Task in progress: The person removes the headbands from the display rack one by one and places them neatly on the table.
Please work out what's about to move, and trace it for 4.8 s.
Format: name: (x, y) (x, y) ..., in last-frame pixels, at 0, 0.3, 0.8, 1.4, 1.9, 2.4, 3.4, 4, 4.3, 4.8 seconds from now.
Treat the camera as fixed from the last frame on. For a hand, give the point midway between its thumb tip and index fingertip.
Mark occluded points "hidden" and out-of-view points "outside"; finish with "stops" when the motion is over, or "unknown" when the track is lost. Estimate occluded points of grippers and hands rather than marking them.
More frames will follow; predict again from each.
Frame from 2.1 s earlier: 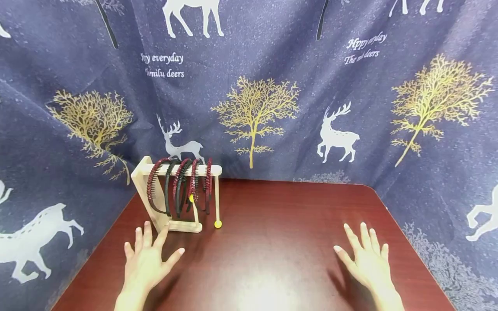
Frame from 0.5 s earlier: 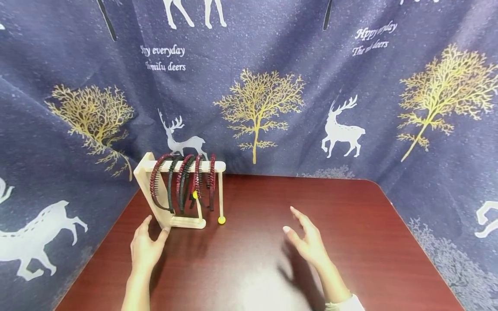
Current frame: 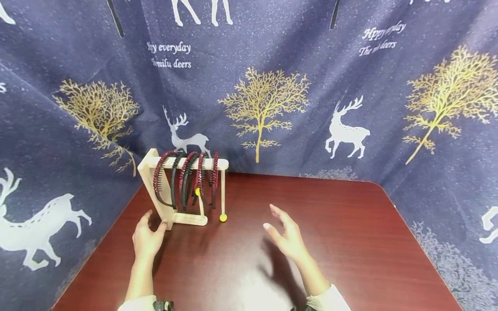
dark red toothed headband: (215, 176) (215, 176) (215, 176) (215, 176) (215, 176) (215, 176) (215, 166) (221, 159) (229, 161) (245, 165)
right hand: (267, 217) (255, 212) (240, 207) (228, 201) (223, 195) (211, 192) (214, 191) (224, 186) (234, 187) (247, 188)

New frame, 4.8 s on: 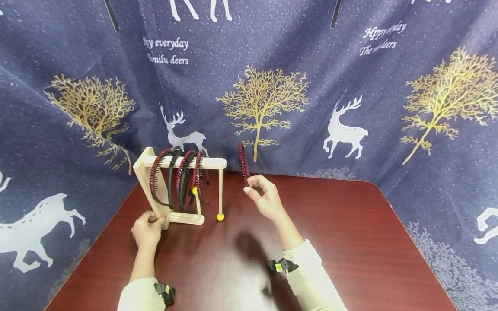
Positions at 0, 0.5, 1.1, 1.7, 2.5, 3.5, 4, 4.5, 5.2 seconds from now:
dark red toothed headband: (244, 165) (254, 168) (257, 178) (257, 183) (254, 186) (254, 191) stops
right hand: (245, 188) (255, 190) (258, 194) (256, 197) (250, 200) (248, 207) (249, 205) (249, 195) (247, 194)

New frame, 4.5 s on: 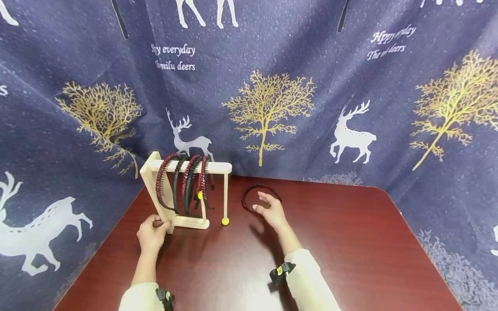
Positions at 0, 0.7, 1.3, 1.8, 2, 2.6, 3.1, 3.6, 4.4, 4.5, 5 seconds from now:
dark red toothed headband: (204, 177) (204, 177) (204, 177) (204, 177) (204, 177) (204, 177) (204, 177) (204, 177) (204, 175) (206, 173) (217, 165)
right hand: (254, 200) (252, 199) (249, 202) (244, 206) (239, 207) (225, 207) (215, 203) (206, 204) (208, 204) (208, 202) (218, 196)

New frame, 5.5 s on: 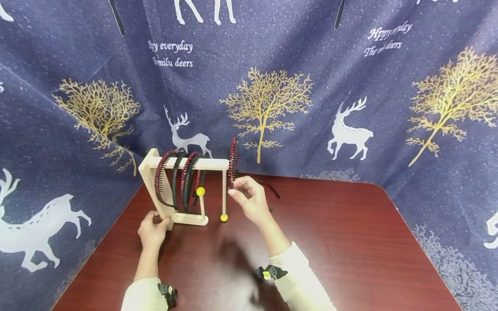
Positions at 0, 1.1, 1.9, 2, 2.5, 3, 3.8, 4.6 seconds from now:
dark red toothed headband: (233, 162) (264, 168) (284, 175) (285, 176) (294, 182) (301, 187) (301, 191) (299, 197)
right hand: (231, 190) (262, 191) (282, 195) (284, 196) (292, 200) (297, 202) (295, 205) (292, 208)

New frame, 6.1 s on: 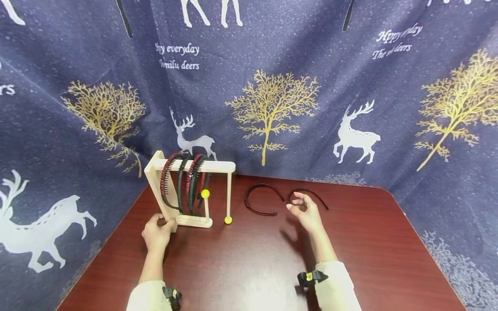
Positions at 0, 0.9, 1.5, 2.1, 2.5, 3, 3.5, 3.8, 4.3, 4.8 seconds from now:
black toothed headband: (193, 180) (193, 180) (193, 180) (193, 180) (193, 180) (193, 180) (193, 180) (194, 178) (197, 176) (205, 167)
right hand: (291, 200) (269, 203) (253, 200) (228, 197) (214, 199) (198, 196) (192, 198) (191, 200) (195, 198) (201, 193)

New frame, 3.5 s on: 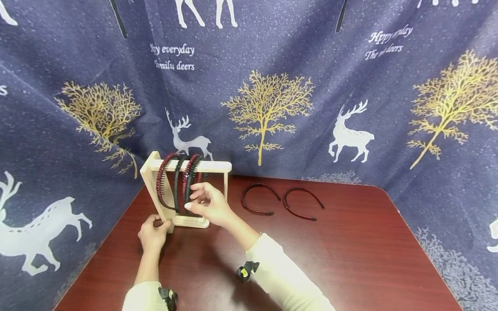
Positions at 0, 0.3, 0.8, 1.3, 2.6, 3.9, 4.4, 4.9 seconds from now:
black toothed headband: (190, 179) (190, 179) (193, 177) (201, 168) (231, 166) (275, 170) (293, 178) (303, 185)
right hand: (188, 198) (187, 200) (191, 198) (198, 193) (228, 194) (267, 190) (284, 197) (299, 206)

